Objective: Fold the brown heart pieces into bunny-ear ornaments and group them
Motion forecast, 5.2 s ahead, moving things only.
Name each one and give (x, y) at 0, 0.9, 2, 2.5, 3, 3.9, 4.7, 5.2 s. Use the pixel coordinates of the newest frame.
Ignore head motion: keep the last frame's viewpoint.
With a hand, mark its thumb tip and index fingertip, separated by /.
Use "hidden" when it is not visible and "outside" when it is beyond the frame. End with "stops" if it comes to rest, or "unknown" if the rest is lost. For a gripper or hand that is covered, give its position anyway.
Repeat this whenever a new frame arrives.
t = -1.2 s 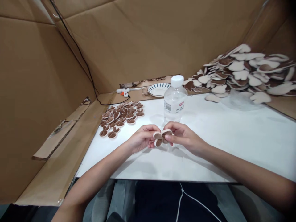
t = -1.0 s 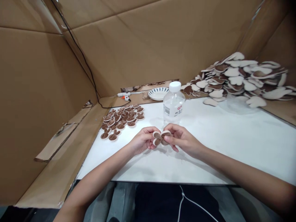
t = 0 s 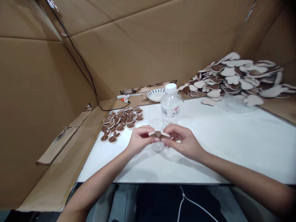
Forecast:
brown felt bunny-ear ornament: (159, 135) (160, 135) (160, 140) (160, 137) (161, 141) (162, 138) (161, 135) (160, 136)
left hand: (161, 140)/(156, 139) (158, 132)/(158, 136) (156, 132)/(156, 132) (158, 136)/(157, 129) (157, 139)/(152, 135) (159, 137)/(155, 135) (156, 137)/(153, 125) (163, 142)/(157, 128)
right hand: (163, 140)/(166, 138) (163, 135)/(162, 136) (162, 146)/(165, 151) (159, 143)/(159, 142) (164, 146)/(163, 149) (160, 140)/(161, 141) (164, 135)/(163, 136) (163, 133)/(163, 138)

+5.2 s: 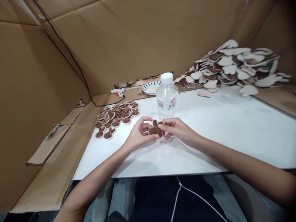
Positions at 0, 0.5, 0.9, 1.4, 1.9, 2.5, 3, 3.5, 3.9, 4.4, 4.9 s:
brown felt bunny-ear ornament: (156, 129) (155, 128) (154, 128) (154, 128) (154, 125) (156, 129) (152, 126) (150, 126) (151, 126) (153, 127) (152, 131)
left hand: (159, 136)/(153, 122) (154, 136)/(153, 121) (159, 134)/(154, 122) (158, 133)/(153, 121) (157, 131)/(151, 120) (161, 136)/(154, 125) (158, 132)/(150, 122) (155, 132)/(150, 119) (148, 130)/(146, 117) (150, 126)/(147, 118) (151, 127)/(148, 119)
right hand: (159, 127)/(160, 132) (158, 127)/(162, 133) (159, 128)/(163, 134) (159, 127)/(163, 134) (160, 129)/(161, 128) (160, 130)/(158, 129) (159, 130)/(159, 128) (156, 132)/(158, 132) (157, 130)/(159, 130) (156, 130)/(157, 131) (156, 133)/(158, 134)

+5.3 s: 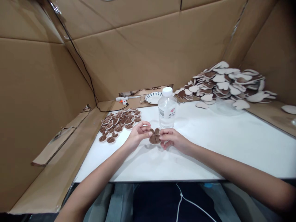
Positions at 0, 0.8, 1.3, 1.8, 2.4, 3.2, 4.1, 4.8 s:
left hand: (153, 133)/(150, 126) (156, 138)/(152, 129) (158, 143)/(155, 129) (160, 143)/(156, 130) (160, 145)/(156, 133) (154, 139)/(157, 137) (153, 136)/(151, 128) (152, 135)/(151, 129)
right hand: (159, 138)/(158, 139) (158, 135)/(156, 139) (159, 134)/(158, 136) (158, 135)/(157, 136) (159, 131)/(161, 134) (158, 133)/(159, 134) (157, 136)/(155, 135) (160, 136)/(158, 137)

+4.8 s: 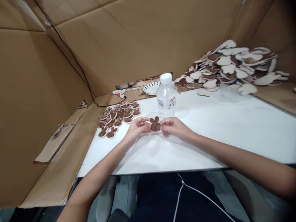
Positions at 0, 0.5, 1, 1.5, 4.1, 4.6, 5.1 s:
brown felt bunny-ear ornament: (155, 125) (154, 127) (153, 126) (121, 113) hidden hidden hidden
brown and white felt heart piece: (204, 93) (204, 93) (204, 93) hidden (205, 87) (192, 137) (160, 141)
left hand: (151, 128)/(150, 121) (152, 122)/(152, 124) (151, 125)/(150, 119) (130, 114)/(128, 110) unknown
right hand: (160, 128)/(158, 129) (159, 130)/(155, 130) (158, 129)/(156, 130) (159, 125)/(158, 129) (208, 81)/(204, 82) (186, 133)/(178, 128) (162, 137)/(160, 132)

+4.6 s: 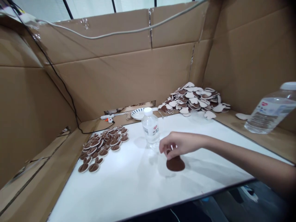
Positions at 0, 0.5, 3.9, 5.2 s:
brown and white felt heart piece: (175, 163) (148, 170) (147, 166) (152, 166)
right hand: (170, 159)/(163, 155) (150, 165)/(148, 159) (176, 190)/(173, 188) (157, 172)/(151, 171)

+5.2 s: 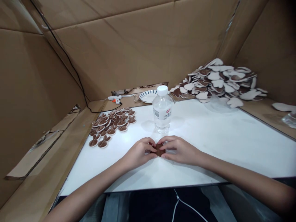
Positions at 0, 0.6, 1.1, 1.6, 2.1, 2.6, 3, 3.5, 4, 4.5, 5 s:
left hand: (158, 156)/(160, 154) (158, 154)/(160, 154) (158, 153)/(159, 154) (158, 153)/(159, 153) (158, 152)/(159, 153) (158, 151)/(159, 154) (157, 153)/(157, 154) (157, 153)/(156, 155) (157, 154)/(155, 155) (156, 152)/(155, 156) (157, 153)/(156, 149)
right hand: (164, 156)/(157, 154) (164, 154)/(160, 153) (165, 153)/(161, 153) (164, 151)/(163, 153) (165, 151)/(163, 153) (166, 152)/(161, 154) (165, 152)/(162, 154) (165, 151)/(163, 155) (165, 151)/(163, 154) (165, 151)/(165, 154) (160, 152)/(159, 153)

